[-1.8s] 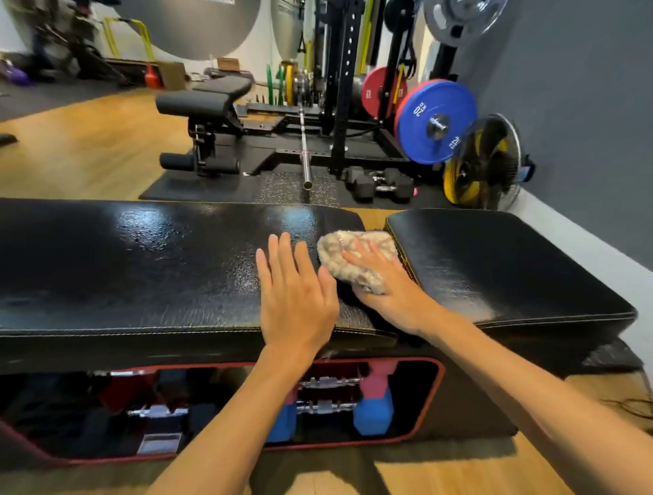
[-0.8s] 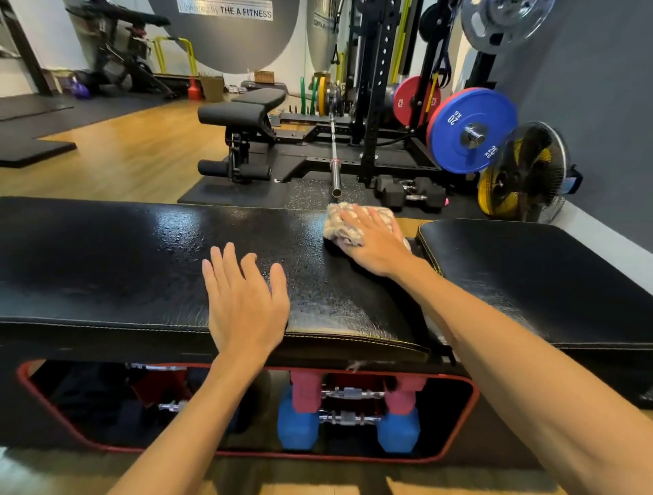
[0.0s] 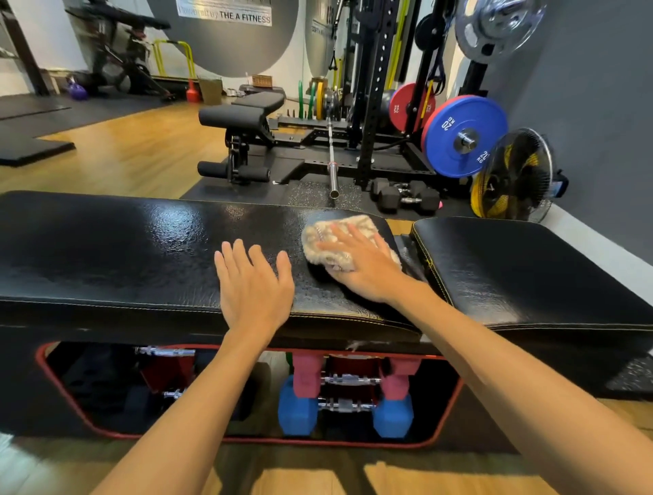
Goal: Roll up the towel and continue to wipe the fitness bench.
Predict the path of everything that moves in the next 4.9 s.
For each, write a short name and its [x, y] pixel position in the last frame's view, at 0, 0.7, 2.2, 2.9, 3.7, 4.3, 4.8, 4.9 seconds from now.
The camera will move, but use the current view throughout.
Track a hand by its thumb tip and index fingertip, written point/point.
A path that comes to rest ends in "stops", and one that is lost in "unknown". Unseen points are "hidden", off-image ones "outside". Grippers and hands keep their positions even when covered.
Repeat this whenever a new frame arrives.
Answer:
cream towel with grey diamond pattern: [347, 244] [394, 262] [314, 252] [376, 254] [295, 204] [254, 264] [348, 268] [353, 252]
left hand: [278, 254]/[250, 250] [265, 251]/[255, 246] [215, 257]/[214, 277] [214, 254]/[210, 271] [147, 246]/[149, 258] [156, 244]/[135, 241] [158, 244]/[132, 237] [153, 242]/[130, 235]
right hand: [321, 266]/[315, 242] [376, 274]/[375, 249] [283, 277]/[274, 253] [358, 267]/[356, 238] [264, 214]/[270, 197] [228, 299]/[214, 264] [333, 292]/[326, 255] [328, 270]/[332, 237]

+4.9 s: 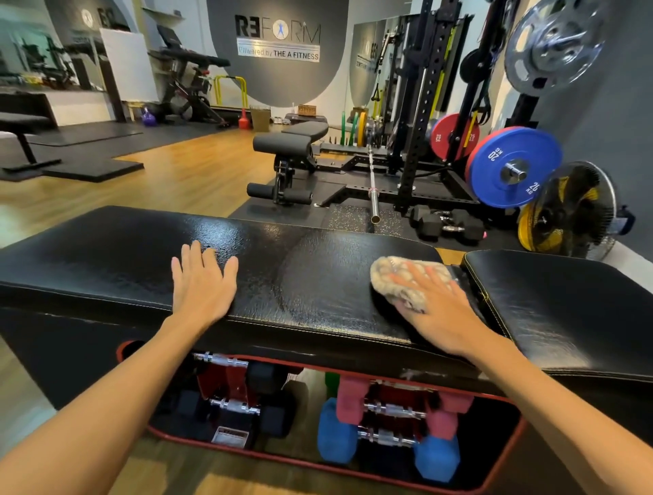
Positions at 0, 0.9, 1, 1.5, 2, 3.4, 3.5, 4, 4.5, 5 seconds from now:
cream towel with grey diamond pattern: [412, 282] [301, 229] [291, 237] [283, 291] [354, 266] [240, 284] [256, 301] [346, 259] [299, 279] [342, 244]
left hand: [227, 259]/[206, 251] [206, 256]/[194, 252] [205, 257]/[194, 253] [198, 256]/[195, 262] [119, 250]/[90, 255] [121, 249]/[108, 258] [119, 250]/[103, 260] [129, 251]/[110, 252] [127, 248]/[114, 263] [138, 248]/[124, 249]
right hand: [389, 297]/[390, 265] [274, 240]/[277, 225] [262, 251]/[259, 235] [252, 324]/[241, 296] [331, 282]/[334, 254] [212, 322]/[195, 292] [235, 347]/[212, 311] [321, 272]/[321, 248] [271, 298]/[265, 261] [303, 249]/[313, 233]

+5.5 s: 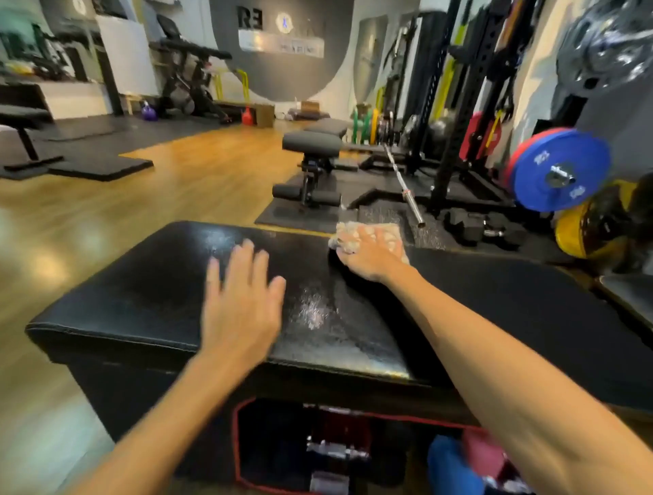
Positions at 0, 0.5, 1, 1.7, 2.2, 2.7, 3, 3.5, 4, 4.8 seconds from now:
cream towel with grey diamond pattern: [368, 242] [332, 246] [353, 325] [344, 236] [280, 267] [342, 343] [430, 286] [277, 315] [428, 319] [395, 270]
left hand: [269, 282]/[258, 277] [223, 267]/[228, 259] [211, 269]/[221, 263] [152, 270]/[161, 263] [161, 270]/[161, 265] [159, 267]/[159, 264] [160, 268]/[160, 263] [162, 268]/[160, 268] [169, 269]/[162, 269] [159, 266]/[163, 265]
right hand: [335, 244]/[334, 234] [305, 260]/[312, 234] [318, 360]/[317, 310] [308, 238]/[311, 231] [246, 288]/[264, 249] [315, 385]/[317, 330] [390, 292]/[413, 270] [235, 349]/[238, 302] [378, 332]/[403, 286] [352, 263]/[366, 262]

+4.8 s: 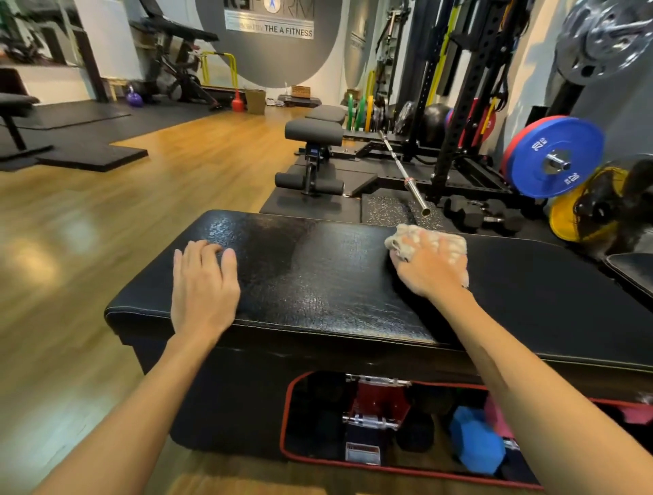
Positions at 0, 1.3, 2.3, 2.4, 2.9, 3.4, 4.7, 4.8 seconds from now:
cream towel with grey diamond pattern: [428, 252] [263, 237] [254, 222] [220, 236] [286, 256] [224, 208] [284, 269] [258, 261]
left hand: [225, 251]/[221, 251] [152, 253]/[158, 254] [146, 256]/[159, 252] [143, 254]/[152, 250] [101, 265]/[121, 264] [101, 268]/[97, 252] [119, 270]/[129, 253] [116, 272]/[126, 250]
right hand: [391, 246]/[397, 245] [234, 253]/[245, 226] [218, 232]/[226, 217] [188, 256]/[188, 232] [269, 280]/[269, 245] [184, 214]/[206, 200] [280, 303]/[260, 271] [248, 293]/[230, 261]

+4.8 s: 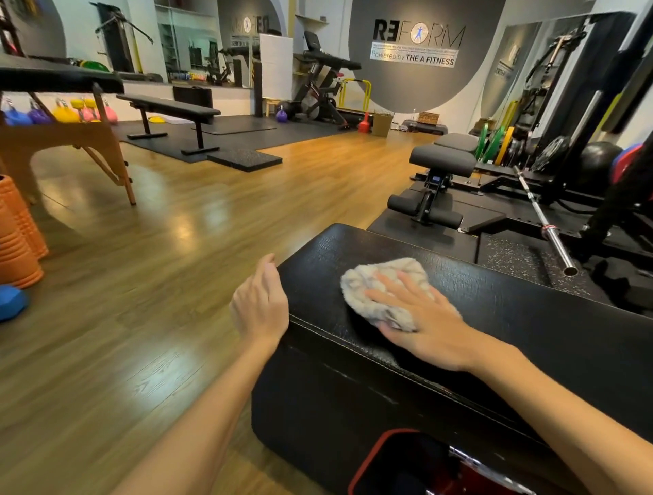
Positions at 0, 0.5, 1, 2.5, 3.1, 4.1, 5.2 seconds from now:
cream towel with grey diamond pattern: [390, 291] [309, 256] [503, 316] [461, 264] [340, 256] [346, 227] [457, 293]
left hand: [263, 267]/[271, 248] [252, 268]/[230, 239] [257, 254]/[259, 252] [261, 259]/[277, 268] [259, 257]/[277, 266] [256, 273]/[274, 264] [261, 261]/[257, 268]
right hand: [376, 323]/[359, 282] [288, 275]/[290, 244] [494, 342]/[461, 317] [442, 280]/[443, 252] [309, 274]/[312, 246] [314, 235]/[330, 225] [436, 307]/[428, 294]

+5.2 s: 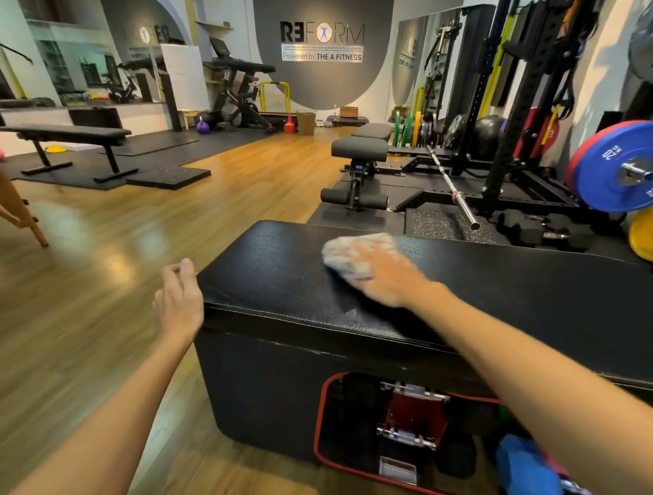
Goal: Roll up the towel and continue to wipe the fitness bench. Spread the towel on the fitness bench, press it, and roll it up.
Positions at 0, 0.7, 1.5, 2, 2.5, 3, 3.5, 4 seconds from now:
cream towel with grey diamond pattern: [359, 255] [302, 251] [304, 268] [296, 234] [341, 267] [338, 277] [348, 270] [346, 184]
left hand: [181, 263]/[182, 271] [189, 263]/[190, 276] [316, 285]/[301, 259] [276, 177]/[274, 178] [270, 197]/[264, 204] [275, 277]/[299, 255] [282, 243]/[287, 245] [263, 157]/[281, 150]
right hand: [344, 270]/[339, 262] [280, 274]/[281, 244] [331, 246]/[326, 251] [311, 206]/[317, 205] [327, 193]/[338, 204] [343, 327]/[343, 311] [405, 247]/[401, 247] [400, 128]/[402, 139]

